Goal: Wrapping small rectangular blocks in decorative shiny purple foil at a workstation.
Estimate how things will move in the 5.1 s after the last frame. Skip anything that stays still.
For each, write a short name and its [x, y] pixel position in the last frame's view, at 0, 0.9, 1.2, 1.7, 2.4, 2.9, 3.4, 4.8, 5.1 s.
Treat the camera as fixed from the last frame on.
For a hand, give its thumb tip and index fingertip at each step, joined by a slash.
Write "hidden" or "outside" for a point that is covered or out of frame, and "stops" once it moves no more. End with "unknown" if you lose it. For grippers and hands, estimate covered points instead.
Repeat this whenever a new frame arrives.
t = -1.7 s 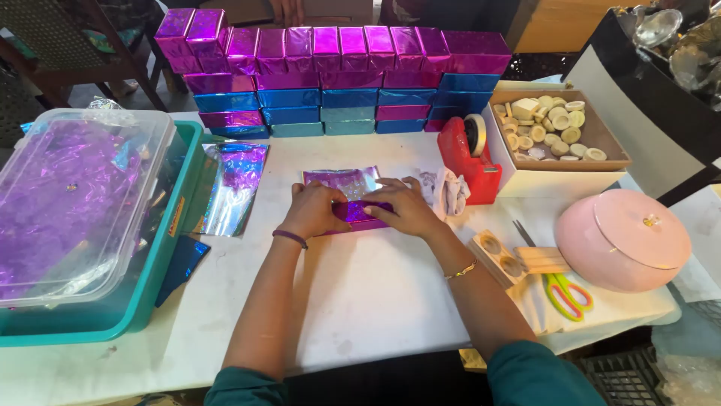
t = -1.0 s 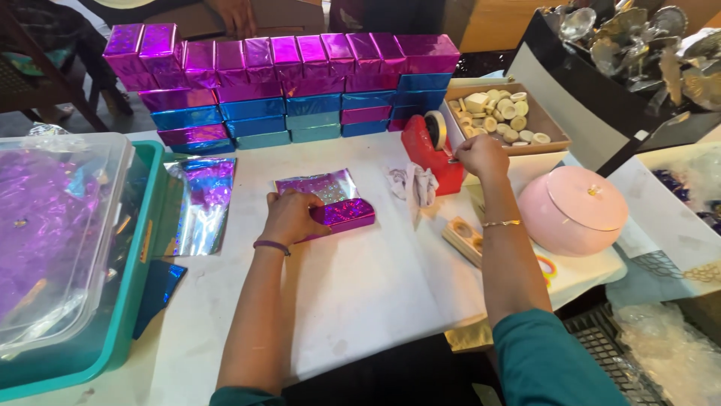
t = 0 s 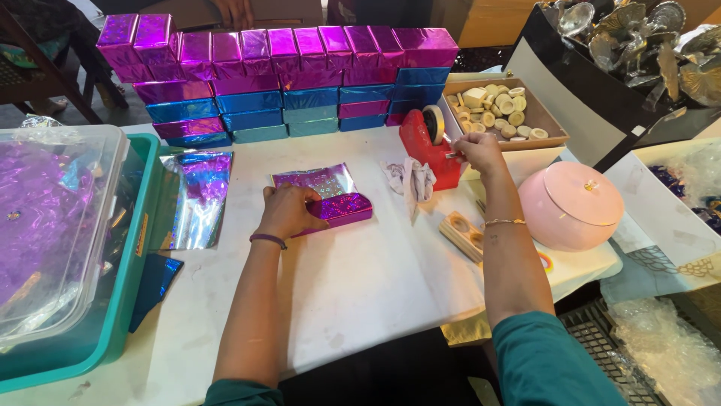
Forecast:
piece of clear tape: hidden [454, 155] [454, 156] [453, 155] [454, 161] hidden hidden [325, 198] [325, 198]
right hand: [455, 142]/[454, 146] [456, 158]/[466, 156] [455, 160]/[463, 158] [454, 158]/[458, 157] [452, 165]/[456, 162] [422, 154]/[426, 134] [711, 272]/outside [328, 200]/[328, 190] [327, 203]/[324, 191]

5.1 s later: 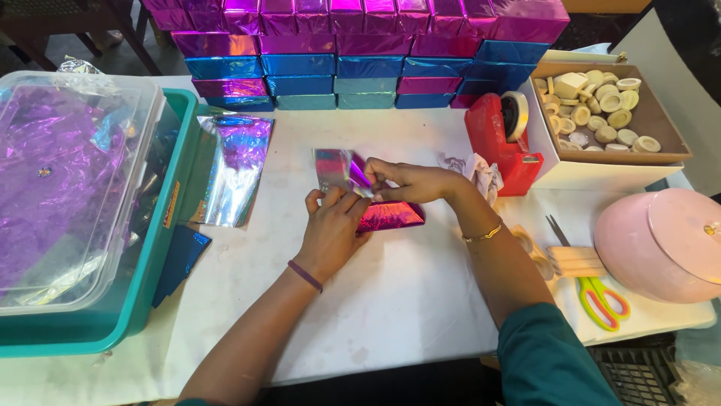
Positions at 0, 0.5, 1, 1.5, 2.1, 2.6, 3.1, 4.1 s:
left hand: [368, 233]/[368, 204] [369, 236]/[369, 202] [369, 236]/[370, 203] [368, 236]/[368, 204] [370, 235]/[369, 209] [370, 235]/[369, 207] [372, 236]/[369, 203] [364, 204]/[362, 199]
right hand: [374, 201]/[373, 186] [381, 193]/[382, 179] [378, 200]/[377, 183] [383, 189]/[379, 177] [381, 204]/[381, 189] [382, 200]/[381, 184] [388, 213]/[380, 195] [383, 214]/[380, 201]

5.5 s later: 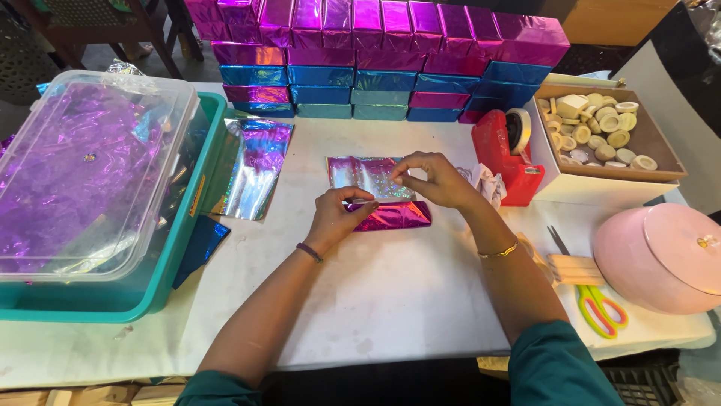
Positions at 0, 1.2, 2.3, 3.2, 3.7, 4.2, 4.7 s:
block wrapped in shiny purple foil: [384, 214] [383, 218] [385, 220] [383, 205] [377, 208] [378, 206] [372, 201]
left hand: [376, 205]/[371, 201] [377, 208]/[373, 202] [375, 210]/[376, 206] [384, 227]/[369, 189] [344, 187]/[337, 173] [372, 233]/[365, 202] [364, 161]/[361, 146]
right hand: [398, 182]/[392, 177] [393, 204]/[388, 189] [401, 229]/[390, 212] [396, 192]/[392, 189] [394, 221]/[384, 183] [396, 227]/[385, 197] [390, 220]/[380, 187]

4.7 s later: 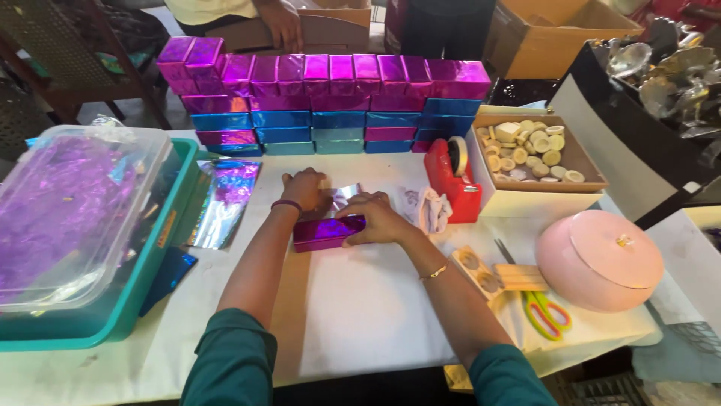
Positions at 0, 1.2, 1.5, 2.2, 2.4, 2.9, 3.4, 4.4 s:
block wrapped in shiny purple foil: [335, 231] [334, 229] [337, 230] [334, 229] [332, 227] [337, 225] [343, 228] [339, 217]
left hand: [328, 195]/[325, 182] [335, 247]/[341, 240] [334, 236]/[331, 221] [300, 227]/[306, 215] [293, 225]/[295, 221] [337, 239]/[343, 213] [331, 230]/[332, 229] [324, 221]/[324, 208]
right hand: [347, 247]/[338, 217] [354, 245]/[348, 229] [355, 243]/[347, 228] [353, 242]/[350, 229] [353, 239]/[352, 226] [356, 237]/[352, 227] [359, 229]/[353, 219] [352, 223]/[347, 213]

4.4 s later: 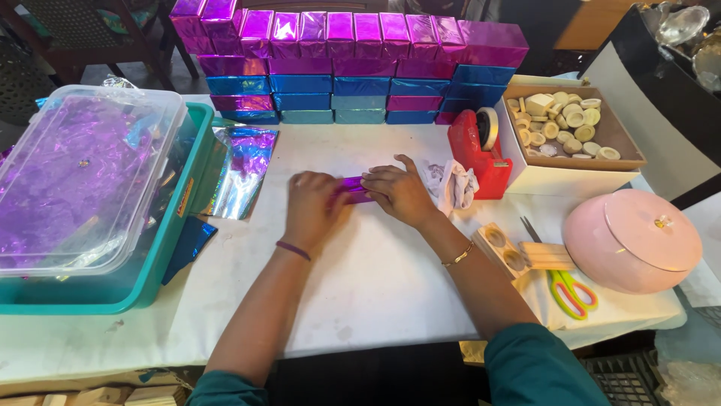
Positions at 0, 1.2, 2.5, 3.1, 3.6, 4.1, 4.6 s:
left hand: [339, 193]/[340, 179] [360, 201]/[354, 194] [348, 207]/[350, 193] [353, 198]/[356, 187] [346, 193]/[349, 183] stops
right hand: [368, 196]/[364, 185] [452, 147]/[454, 137] unknown

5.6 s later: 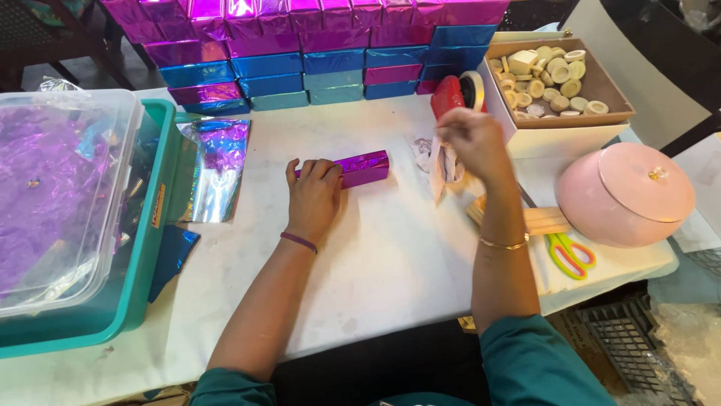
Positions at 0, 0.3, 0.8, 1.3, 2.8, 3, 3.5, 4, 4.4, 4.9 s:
block wrapped in shiny purple foil: [346, 171] [345, 172] [342, 176] [345, 175] [347, 171] [351, 165] [359, 148] [361, 138] [360, 144] [356, 148]
piece of clear tape: [437, 133] [368, 155] [348, 166] [349, 165] hidden hidden hidden hidden hidden hidden
left hand: [338, 180]/[341, 169] [336, 179]/[341, 171] [338, 187]/[338, 177] [336, 187]/[338, 175] [341, 188]/[341, 160] [354, 187]/[341, 144] [358, 168]/[351, 144] [360, 157]/[342, 127] [340, 140]/[340, 144] [337, 142]/[332, 149]
right hand: [443, 132]/[441, 128] [373, 150]/[369, 147] [356, 162]/[354, 134] [355, 162]/[354, 138] [374, 140]/[394, 145] [388, 137]/[403, 142] [390, 138]/[389, 116] [365, 157]/[380, 122] [366, 157]/[381, 130] [363, 163]/[375, 136]

